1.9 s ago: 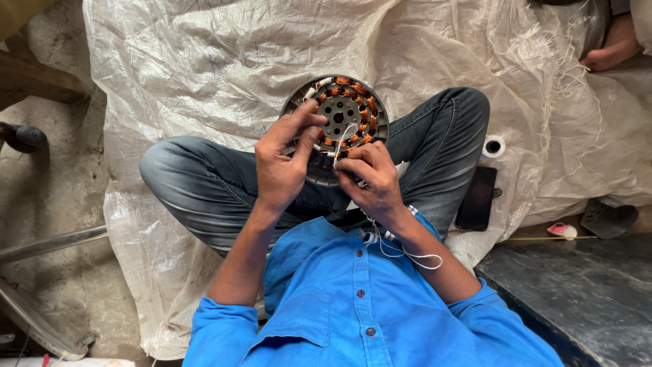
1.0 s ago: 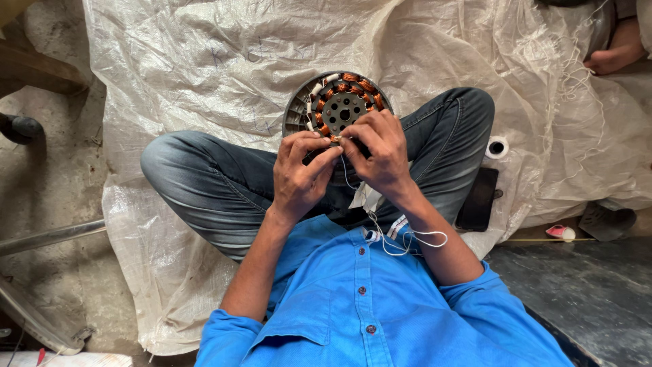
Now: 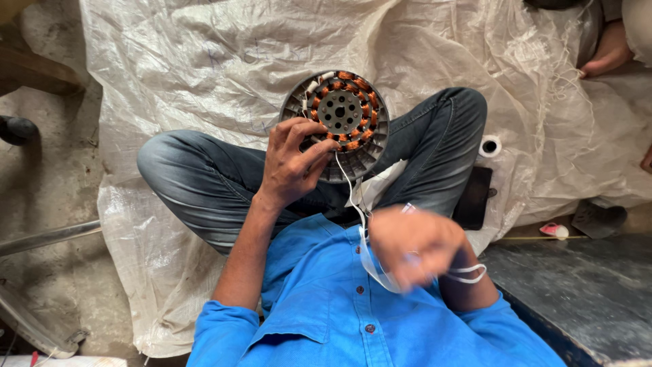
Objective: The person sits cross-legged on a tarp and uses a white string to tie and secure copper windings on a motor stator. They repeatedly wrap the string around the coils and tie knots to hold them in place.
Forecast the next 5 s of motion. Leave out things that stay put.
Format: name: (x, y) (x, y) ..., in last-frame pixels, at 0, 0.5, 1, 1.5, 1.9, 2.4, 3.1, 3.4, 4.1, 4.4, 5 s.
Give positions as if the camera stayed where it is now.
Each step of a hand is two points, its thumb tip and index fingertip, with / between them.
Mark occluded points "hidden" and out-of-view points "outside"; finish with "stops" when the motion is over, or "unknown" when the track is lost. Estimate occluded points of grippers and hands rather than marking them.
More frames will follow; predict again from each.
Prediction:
white string: (364, 229) (378, 236) (382, 233) (382, 232) (381, 236) (380, 236) (386, 239) (383, 238) stops
left hand: (329, 158)/(334, 147) (336, 157)/(334, 146) (332, 149)/(331, 141) (338, 182)/(350, 173) (343, 203)/(347, 196) (344, 209)/(345, 206) (352, 195)/(354, 173) (352, 186)/(351, 175) (346, 184)/(348, 184) (342, 184)/(348, 181) (339, 191)/(343, 179)
right hand: (404, 286)/(406, 276) (344, 177)/(347, 171) (371, 175)/(365, 174) (361, 194)/(359, 192) (365, 180)/(368, 179) (361, 183)/(363, 174) (369, 194)/(361, 191) (368, 191)/(358, 186) (360, 181)/(364, 170) (370, 179)/(376, 172) (357, 133)/(360, 134)

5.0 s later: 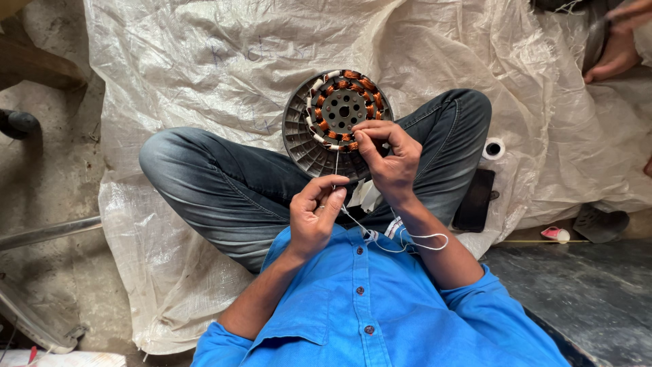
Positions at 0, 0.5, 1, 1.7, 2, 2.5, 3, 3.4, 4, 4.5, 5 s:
left hand: (341, 192)/(345, 180) (344, 194)/(346, 183) (342, 194)/(344, 183) (330, 157)/(326, 141) (333, 162)/(342, 154) (332, 169)/(333, 160) (327, 165)/(332, 154) (328, 166)/(338, 157) (324, 169)/(338, 161) (333, 183)/(336, 177) (360, 217)/(363, 213)
right hand: (360, 134)/(363, 134) (355, 131)/(358, 132) (354, 130)/(356, 131) (345, 135)/(349, 126) (344, 138)/(348, 128) (343, 138)/(347, 128) (353, 136)/(353, 125) (353, 135)/(351, 126) (354, 142)/(350, 130) (350, 145)/(349, 126) (374, 207)/(372, 191)

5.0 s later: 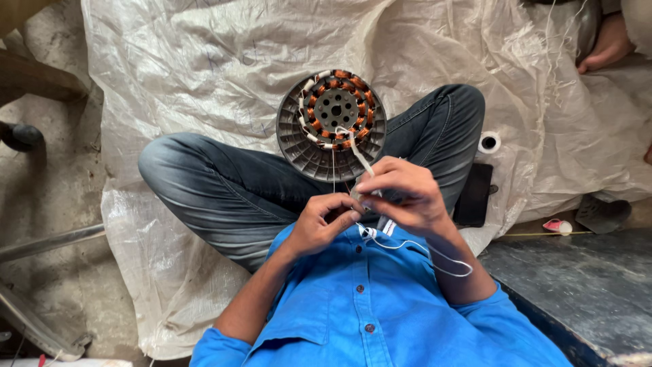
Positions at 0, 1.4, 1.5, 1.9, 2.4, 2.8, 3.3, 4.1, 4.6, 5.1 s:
copper-wound motor stator: (336, 110) (336, 123) (336, 123) (340, 123) (337, 121) (339, 121) (339, 122) (335, 124) (329, 125) (340, 123)
white string: (385, 241) (350, 228) (350, 225) (352, 224) (363, 195) (358, 213) (361, 201) (393, 156) (414, 205) (417, 153)
left hand: (356, 216)/(359, 213) (342, 167)/(346, 166) (344, 167)/(346, 165) (342, 165)/(337, 153) (332, 160)/(325, 141) (339, 165)/(335, 154) (339, 165)/(336, 153) (337, 167)/(333, 157) (330, 169)/(328, 158) (333, 155)/(348, 151)
right hand: (368, 205)/(365, 190) (367, 171)/(359, 169) (376, 167)/(367, 167) (379, 163)/(370, 163) (606, 150)/(613, 141) (385, 166)/(398, 142) (413, 170)/(414, 171) (360, 174)/(367, 166) (484, 173)/(512, 150) (346, 195)/(340, 186)

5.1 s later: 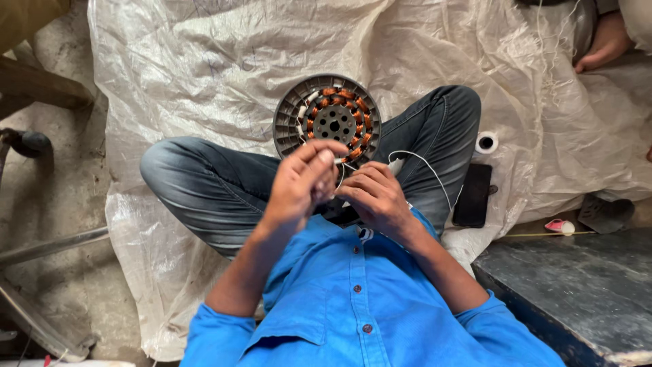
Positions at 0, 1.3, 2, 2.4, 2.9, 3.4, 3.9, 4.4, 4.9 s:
copper-wound motor stator: (334, 125) (335, 127) (334, 128) (328, 121) (323, 118) (324, 118) (326, 116) stops
white string: (413, 155) (346, 156) (340, 154) (337, 151) (356, 239) (372, 251) (380, 246) (385, 251) (383, 202)
left hand: (328, 157)/(343, 153) (337, 171)/(335, 161) (337, 173)/(340, 159) (326, 166)/(334, 153) (319, 163)/(321, 151) (316, 163)/(322, 149) (320, 161)/(318, 150) (320, 153)/(318, 146) (329, 174)/(332, 160)
right hand: (342, 197)/(337, 188) (344, 151)/(343, 145) (338, 111)/(343, 106) (347, 167)/(359, 157) (359, 195)/(369, 179) (327, 190)/(332, 182) (363, 220)/(366, 224) (346, 234)/(355, 233) (390, 209)/(383, 205)

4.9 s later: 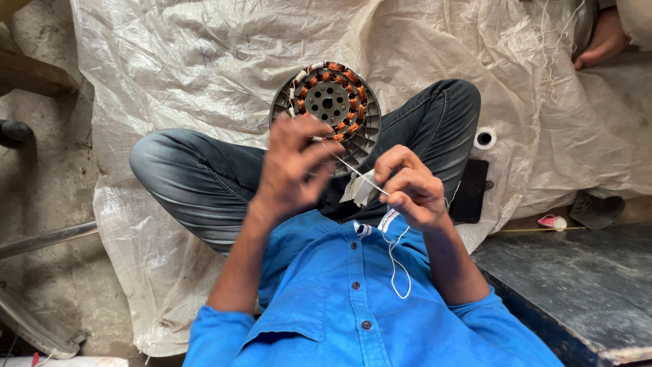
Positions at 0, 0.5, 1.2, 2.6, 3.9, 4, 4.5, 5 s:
white string: (385, 196) (370, 175) (294, 147) (248, 154) (230, 159) stops
left hand: (329, 167)/(333, 152) (334, 193)/(330, 174) (171, 159)/(179, 152) (170, 147)/(182, 143) (323, 202)/(316, 177) (349, 216)/(346, 187) (339, 204)/(343, 196) (340, 204)/(345, 197)
right hand: (393, 203)/(385, 199) (424, 163)/(416, 158) (426, 127)/(428, 125) (383, 161)/(384, 154) (358, 197)/(363, 186) (351, 209)/(356, 195) (352, 199)/(356, 184) (347, 197)/(353, 186)

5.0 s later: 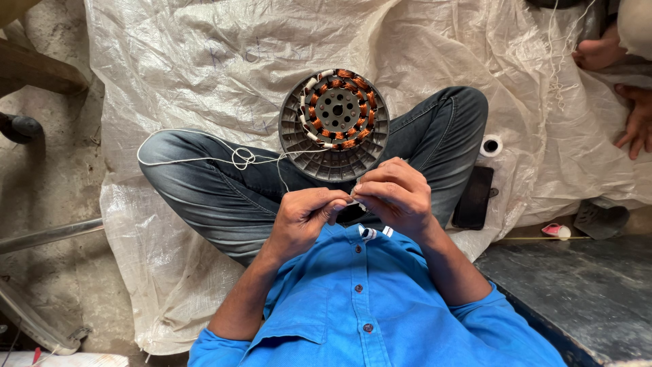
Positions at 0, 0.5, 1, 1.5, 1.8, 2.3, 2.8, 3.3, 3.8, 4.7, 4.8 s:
left hand: (345, 205)/(349, 198) (341, 205)/(344, 196) (344, 200)/(347, 193) (356, 201)/(351, 191) (348, 192)/(341, 174) (347, 194)/(346, 181) (340, 201)/(340, 190) (338, 203)/(338, 194) (336, 197)/(338, 194) (325, 174)/(327, 173) (316, 169)/(318, 167)
right hand: (351, 198)/(358, 187) (363, 199)/(367, 193) (370, 187)/(370, 178) (360, 192)/(359, 190) (353, 197)/(351, 194) (348, 202)/(347, 196) (347, 208)/(348, 205) (348, 206)/(348, 205) (343, 202)/(345, 197) (352, 190)/(354, 180) (361, 183)/(363, 174)

